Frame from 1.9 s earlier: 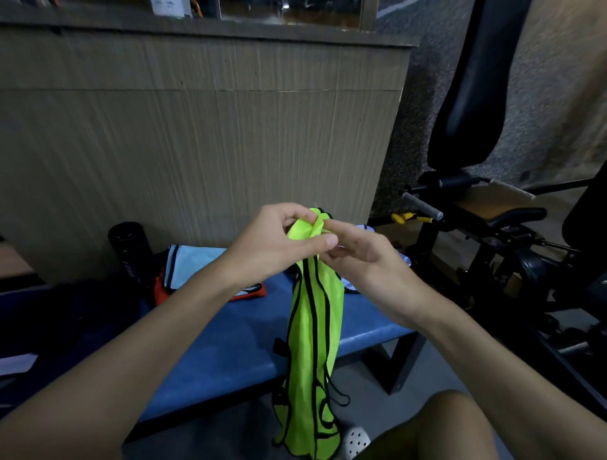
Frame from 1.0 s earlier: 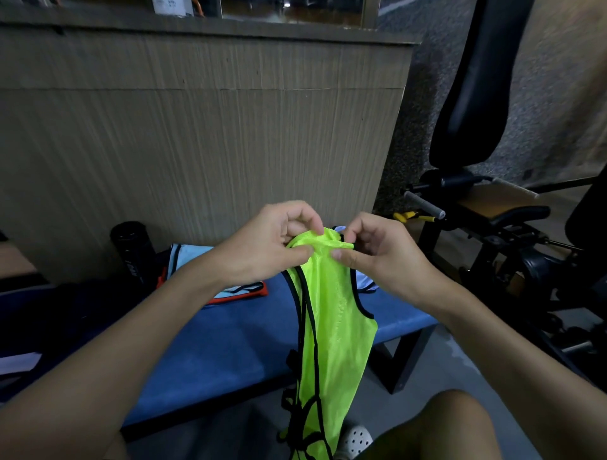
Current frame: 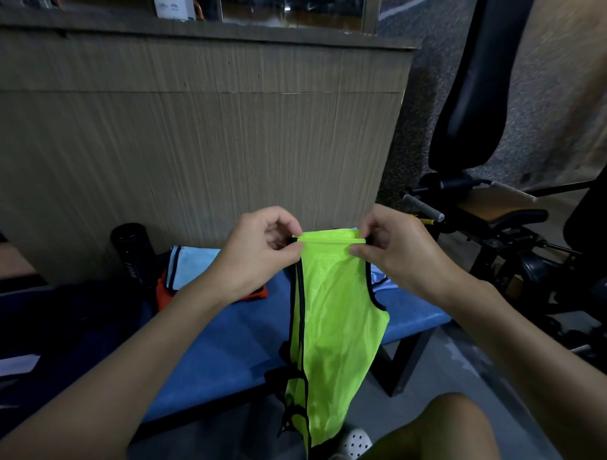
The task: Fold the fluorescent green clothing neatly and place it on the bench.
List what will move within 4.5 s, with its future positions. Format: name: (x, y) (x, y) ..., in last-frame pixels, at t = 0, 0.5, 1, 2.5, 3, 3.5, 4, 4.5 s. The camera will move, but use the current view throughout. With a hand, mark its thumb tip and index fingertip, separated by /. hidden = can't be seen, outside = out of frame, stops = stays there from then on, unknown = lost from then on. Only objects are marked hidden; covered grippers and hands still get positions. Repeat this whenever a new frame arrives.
fluorescent green sports vest: (337, 327) (342, 324) (341, 317) (301, 310) (280, 280) (323, 315) (305, 318) (290, 328)
left hand: (299, 249)/(300, 237) (307, 233)/(314, 236) (307, 222)/(302, 248) (260, 276)/(254, 297) (294, 205)/(281, 214) (322, 277)/(311, 279) (290, 315)/(290, 315) (263, 345)/(271, 337)
right hand: (347, 249)/(362, 240) (349, 232)/(351, 220) (363, 218)/(360, 210) (367, 190)/(384, 203) (398, 186)/(408, 200) (373, 257)/(381, 247) (323, 315)/(320, 303) (304, 322)/(303, 320)

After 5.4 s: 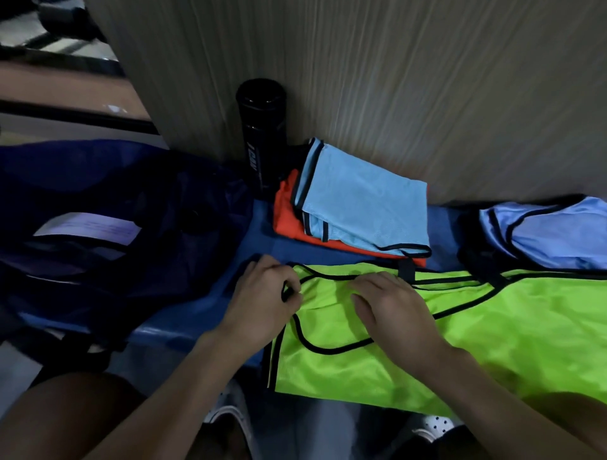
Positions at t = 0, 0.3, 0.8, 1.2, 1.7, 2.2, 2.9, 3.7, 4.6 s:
fluorescent green sports vest: (465, 337) (463, 338) (464, 335) (467, 337) (468, 337) (472, 338) (492, 350) (487, 342) (500, 322)
left hand: (300, 294)/(300, 286) (301, 285)/(308, 262) (315, 281)/(314, 267) (321, 283)/(322, 277) (331, 280)/(326, 283) (318, 269)/(319, 261) (342, 295)/(343, 277) (325, 287)/(320, 280) (297, 274)/(312, 256)
right hand: (356, 296)/(352, 290) (353, 296)/(351, 278) (355, 293)/(354, 288) (358, 294)/(357, 289) (349, 291)/(347, 277) (325, 353)/(324, 334) (370, 291)/(361, 284) (355, 323)/(352, 311) (341, 278)/(340, 273)

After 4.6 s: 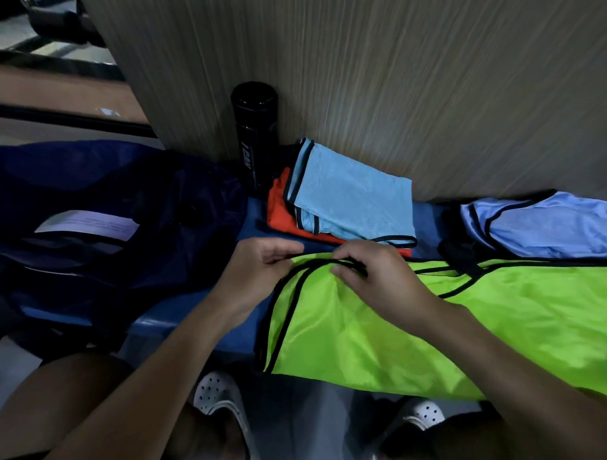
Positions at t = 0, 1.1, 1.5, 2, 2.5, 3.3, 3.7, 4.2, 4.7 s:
fluorescent green sports vest: (474, 302) (465, 320) (473, 320) (387, 317) (446, 335) (488, 322) (488, 326) (428, 331) (427, 338)
left hand: (289, 265)/(303, 248) (314, 305)/(323, 289) (314, 305)/(320, 262) (328, 306)/(328, 272) (473, 280)/(472, 266) outside outside (487, 291)/(500, 279) (514, 303)/(521, 267)
right hand: (331, 266)/(330, 262) (382, 316)/(386, 290) (386, 298)/(392, 271) (400, 296)/(413, 280) (497, 289)/(499, 279) outside outside (546, 328)/(548, 314) (542, 358)/(530, 339)

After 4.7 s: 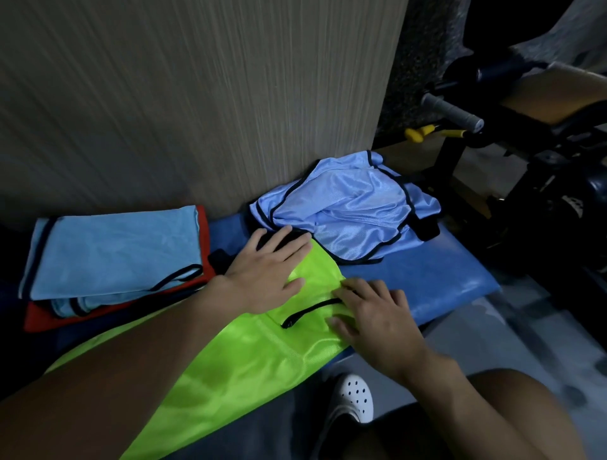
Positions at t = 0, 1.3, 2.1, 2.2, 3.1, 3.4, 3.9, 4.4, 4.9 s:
fluorescent green sports vest: (242, 353) (159, 404) (146, 408) (173, 398) (256, 352) (258, 340) (253, 350) (263, 336) (290, 313)
left hand: (304, 278)/(309, 240) outside outside (36, 438)/(32, 455) (251, 364)/(229, 331) (256, 350)/(237, 313) (303, 277)/(325, 246) (293, 256)/(298, 242) (277, 237)/(280, 231)
right hand: (330, 317)/(334, 299) (46, 390)/(37, 357) (78, 341)/(70, 340) (116, 324)/(106, 322) (238, 322)/(230, 302) (296, 295)/(301, 280) (334, 291)/(344, 313) (336, 284)/(343, 277) (326, 298)/(327, 274)

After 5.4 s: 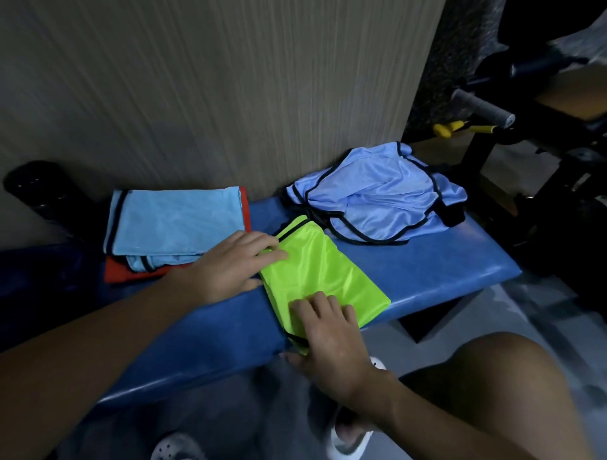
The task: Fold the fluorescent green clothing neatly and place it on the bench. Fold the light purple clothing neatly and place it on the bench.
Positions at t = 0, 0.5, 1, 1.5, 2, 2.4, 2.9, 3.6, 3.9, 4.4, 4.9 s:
fluorescent green sports vest: (318, 275) (310, 278) (307, 293) (296, 300) (271, 309) (273, 310) (268, 313) (211, 236) (179, 215) (179, 217) (162, 213)
left hand: (256, 288)/(282, 253) (256, 297)/(264, 281) (283, 302)/(281, 275) (279, 317)/(274, 276) (234, 310)/(229, 285) (243, 320)/(233, 273) (238, 329)/(217, 266) (144, 231)/(96, 177) (112, 201)/(102, 168) (137, 224)/(146, 195) (239, 196)/(234, 189)
right hand: (285, 363)/(294, 316) (338, 329)/(329, 314) (325, 349)/(320, 302) (313, 306)/(316, 277) (293, 301)/(302, 256) (298, 299)/(300, 242) (298, 296)/(298, 237) (240, 223)/(247, 162) (197, 209)/(209, 160) (188, 222)/(199, 201) (293, 208)/(303, 198)

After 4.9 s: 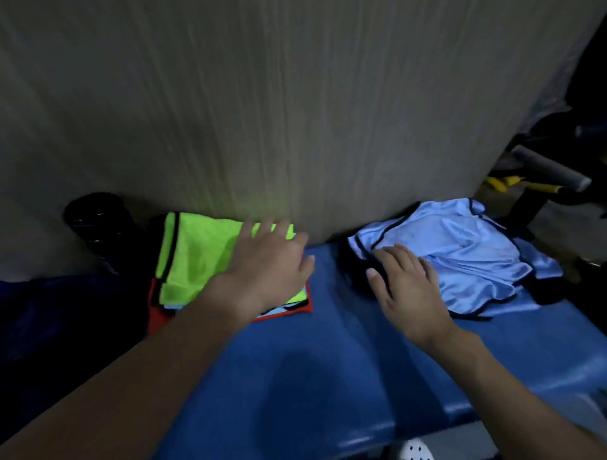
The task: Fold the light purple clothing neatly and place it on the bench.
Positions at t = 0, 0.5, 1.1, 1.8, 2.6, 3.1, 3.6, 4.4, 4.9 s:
light purple sports vest: (455, 256) (443, 254) (468, 257) (463, 340) (445, 338) (497, 343) outside outside outside
left hand: (315, 252)/(302, 239) (393, 248)/(385, 241) (451, 269)/(448, 273) (452, 345)/(450, 351) (445, 254)/(445, 255) (535, 229)/(561, 218) outside outside outside
right hand: (370, 270)/(374, 255) (478, 263)/(477, 245) (490, 285)/(488, 291) (501, 330)/(499, 322) (540, 342)/(539, 346) (574, 237)/(591, 237) outside unknown

